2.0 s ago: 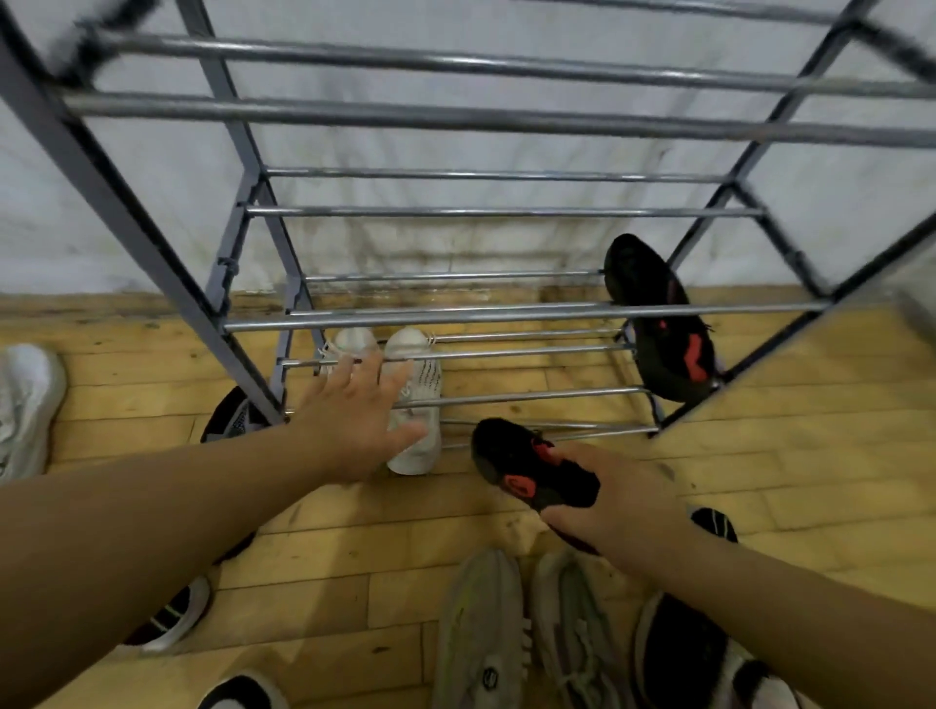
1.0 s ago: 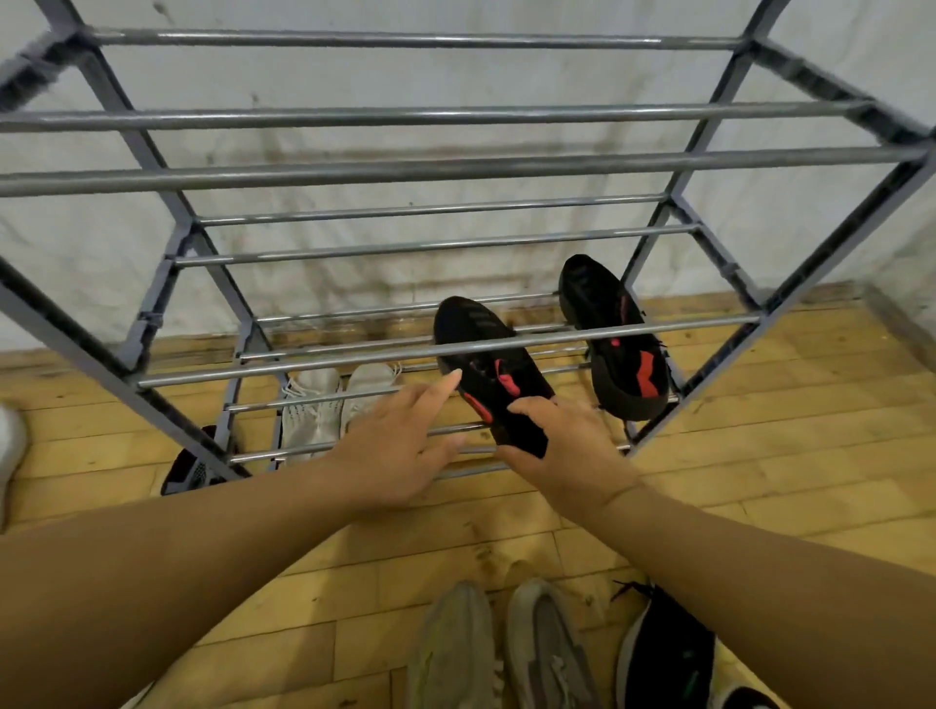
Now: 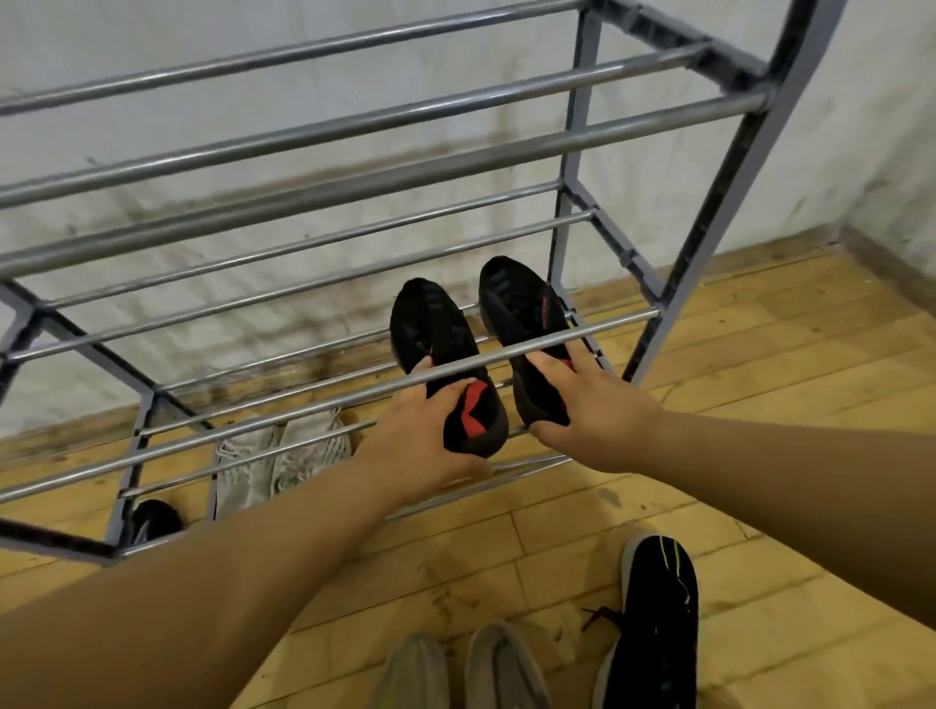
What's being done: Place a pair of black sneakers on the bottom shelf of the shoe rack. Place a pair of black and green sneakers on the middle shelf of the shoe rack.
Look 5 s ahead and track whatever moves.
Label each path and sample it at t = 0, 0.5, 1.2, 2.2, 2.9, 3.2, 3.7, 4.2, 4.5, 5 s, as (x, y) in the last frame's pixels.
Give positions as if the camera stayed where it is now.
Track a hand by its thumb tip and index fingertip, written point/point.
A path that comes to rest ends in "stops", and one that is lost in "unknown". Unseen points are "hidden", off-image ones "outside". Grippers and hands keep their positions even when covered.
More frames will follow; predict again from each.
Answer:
black sneaker with red accents: (446, 363) (460, 348) (452, 353) stops
black and green sneaker: (651, 626) (651, 626) (650, 673) (503, 562) outside outside outside outside outside hidden
left hand: (499, 461)/(474, 369) (502, 444)/(476, 346) outside/(591, 596) outside/(457, 578) outside unknown
right hand: (530, 421)/(531, 345) (535, 434)/(539, 354) (630, 568)/(614, 504) (563, 480)/(529, 480) outside unknown

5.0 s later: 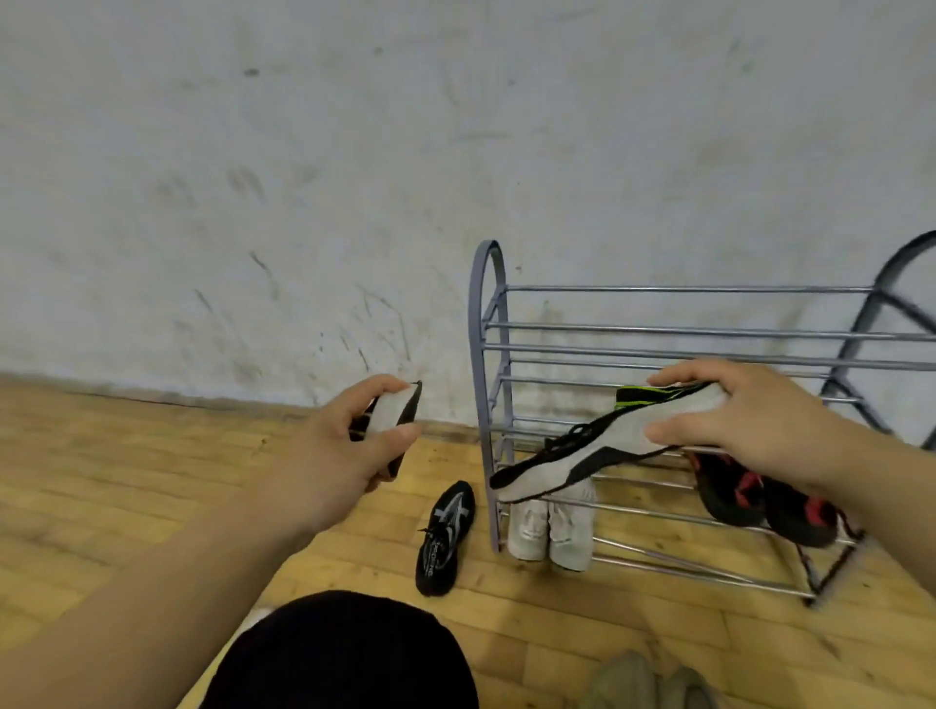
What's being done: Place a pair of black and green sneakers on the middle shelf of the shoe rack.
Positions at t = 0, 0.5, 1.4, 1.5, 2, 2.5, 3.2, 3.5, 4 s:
black and green sneaker: (611, 439) (802, 305) (708, 327) (714, 327) (705, 293) (702, 336) (659, 465) (633, 505) (541, 521)
black and green sneaker: (388, 424) (561, 279) (633, 265) (645, 266) (783, 284) (807, 359) (926, 522) (787, 520) (681, 551)
left hand: (415, 423)/(414, 384) (624, 319)/(623, 262) (675, 331)/(682, 281) (691, 332)/(696, 278) (792, 399)/(849, 339) (693, 365)/(673, 325) (614, 468)/(631, 431) (606, 510)/(616, 470) (516, 537)/(531, 500)
right hand: (645, 434)/(646, 391) (822, 326)/(859, 283) (701, 356)/(724, 317) (721, 341)/(738, 310) (840, 287)/(852, 232) (873, 363)/(852, 327) outside (860, 496)/(800, 465) (722, 529)/(676, 499)

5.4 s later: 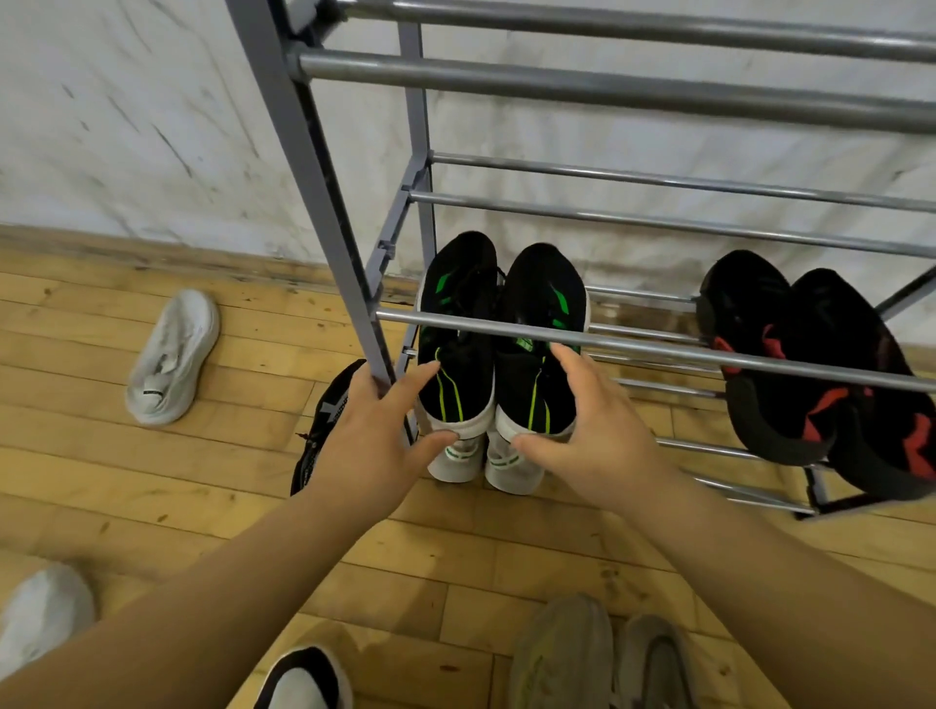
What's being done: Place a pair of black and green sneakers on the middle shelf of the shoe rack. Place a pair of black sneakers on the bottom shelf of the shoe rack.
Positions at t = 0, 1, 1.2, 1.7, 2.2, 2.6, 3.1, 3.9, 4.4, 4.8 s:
black and green sneaker: (458, 333) (412, 339) stops
black and green sneaker: (540, 344) (540, 374) stops
black sneaker with gray pattern: (325, 424) (348, 440) (348, 497) (287, 595) outside outside outside hidden hidden outside
left hand: (454, 427)/(433, 352) (338, 507)/(322, 450) (313, 577)/(316, 504) (183, 673)/(211, 582) outside outside outside unknown
right hand: (517, 433)/(555, 339) (459, 565)/(463, 490) (450, 591)/(446, 513) (314, 612)/(335, 479) outside unknown

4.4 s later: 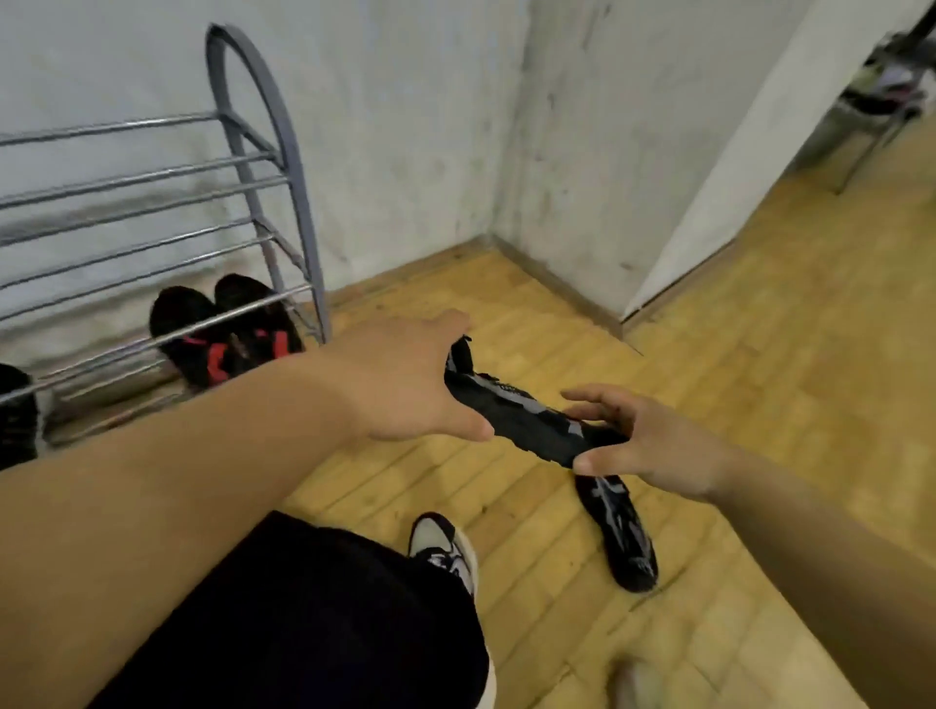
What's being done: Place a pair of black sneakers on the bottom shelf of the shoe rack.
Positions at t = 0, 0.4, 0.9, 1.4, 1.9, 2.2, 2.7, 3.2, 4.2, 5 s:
black sneaker with gray pattern: (526, 417) (545, 431) (526, 391) (413, 126) outside outside outside outside outside (220, 454)
black sneaker with gray pattern: (617, 526) (619, 506) (605, 498) (541, 207) outside outside outside (5, 188) (218, 403) (290, 439)
left hand: (504, 426)/(478, 323) (535, 436)/(520, 372) (518, 398)/(490, 352) (418, 163)/(312, 100) outside outside outside outside outside (235, 485)/(218, 453)
right hand: (567, 470)/(557, 399) (616, 541)/(652, 499) (598, 541)/(627, 510) (493, 277)/(553, 217) outside outside/(39, 136) (50, 223)/(52, 158) (100, 241)/(79, 168) (283, 390)/(214, 348) (313, 462)/(299, 419)

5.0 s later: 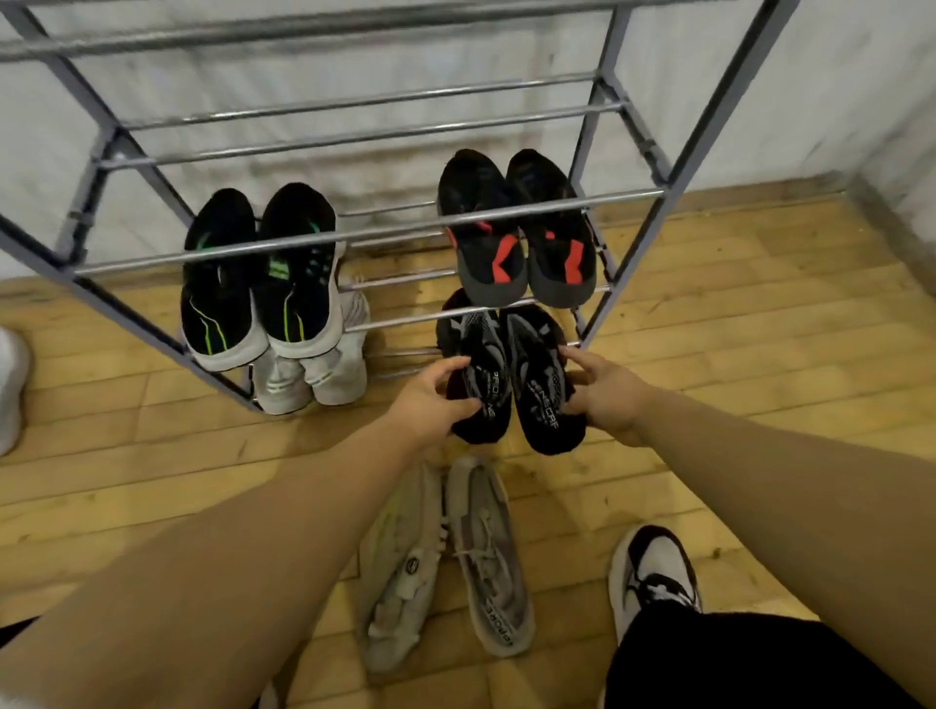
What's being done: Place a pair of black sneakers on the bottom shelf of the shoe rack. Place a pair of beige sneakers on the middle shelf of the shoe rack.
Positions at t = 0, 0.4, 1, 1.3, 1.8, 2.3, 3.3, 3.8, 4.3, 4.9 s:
black sneaker with gray pattern: (475, 365) (485, 345) (486, 339) (489, 340) (504, 337) (506, 333) (499, 326) stops
black sneaker with gray pattern: (543, 376) (537, 342) (541, 333) (540, 335) (547, 332) (542, 330) (550, 321) stops
beige sneaker with gray-purple stripe: (490, 556) (490, 556) (490, 556) (490, 556) (490, 556) (490, 556) (480, 542) (664, 371) outside outside
left hand: (481, 407)/(473, 362) (485, 354)/(472, 329) (500, 370)/(476, 325) (505, 368)/(490, 333) (515, 363)/(488, 322) (512, 354)/(486, 316) (417, 507)/(408, 460) (677, 413)/(663, 290) outside (922, 673)/outside
right hand: (560, 415)/(553, 354) (549, 348)/(545, 313) (530, 357)/(551, 319) (531, 349)/(551, 315) (541, 343)/(554, 310) (534, 340)/(549, 312) (480, 473)/(468, 440) (744, 280)/(720, 225) outside outside

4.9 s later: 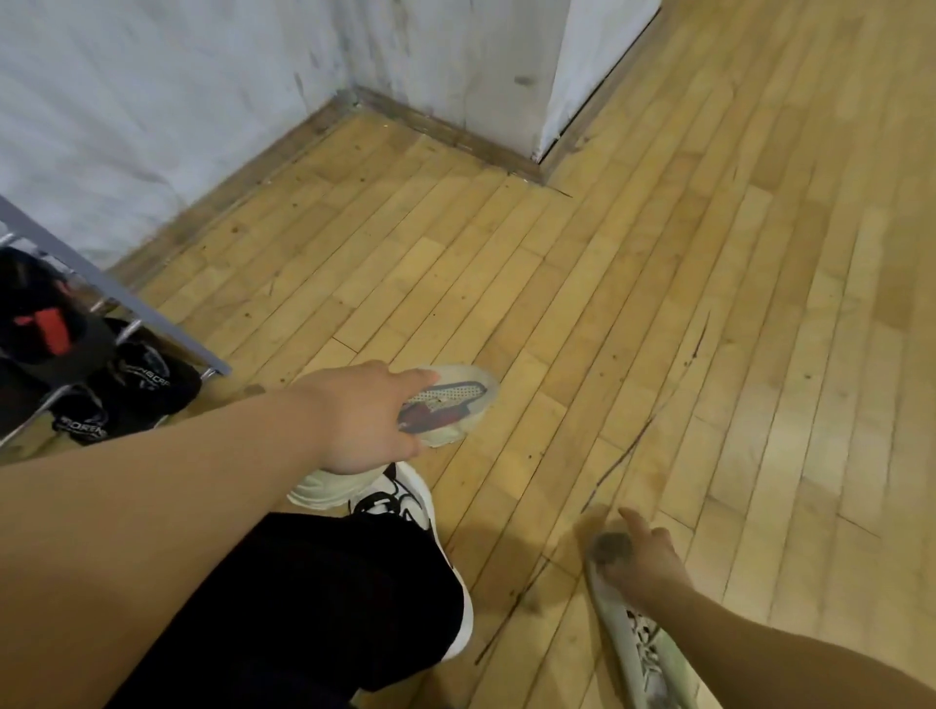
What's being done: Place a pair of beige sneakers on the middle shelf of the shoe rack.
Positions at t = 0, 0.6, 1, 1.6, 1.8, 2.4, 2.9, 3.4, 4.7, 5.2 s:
beige sneaker with gray-purple stripe: (417, 417) (333, 351) (263, 333) outside outside hidden hidden outside hidden outside
beige sneaker with yellow-green stripe: (641, 621) (455, 439) (423, 417) (152, 559) hidden hidden hidden hidden hidden hidden
left hand: (425, 437)/(436, 362) (360, 360)/(338, 288) (302, 333)/(263, 267) outside outside unknown
right hand: (603, 565)/(619, 511) (483, 350)/(474, 323) (429, 317)/(460, 268) outside outside unknown

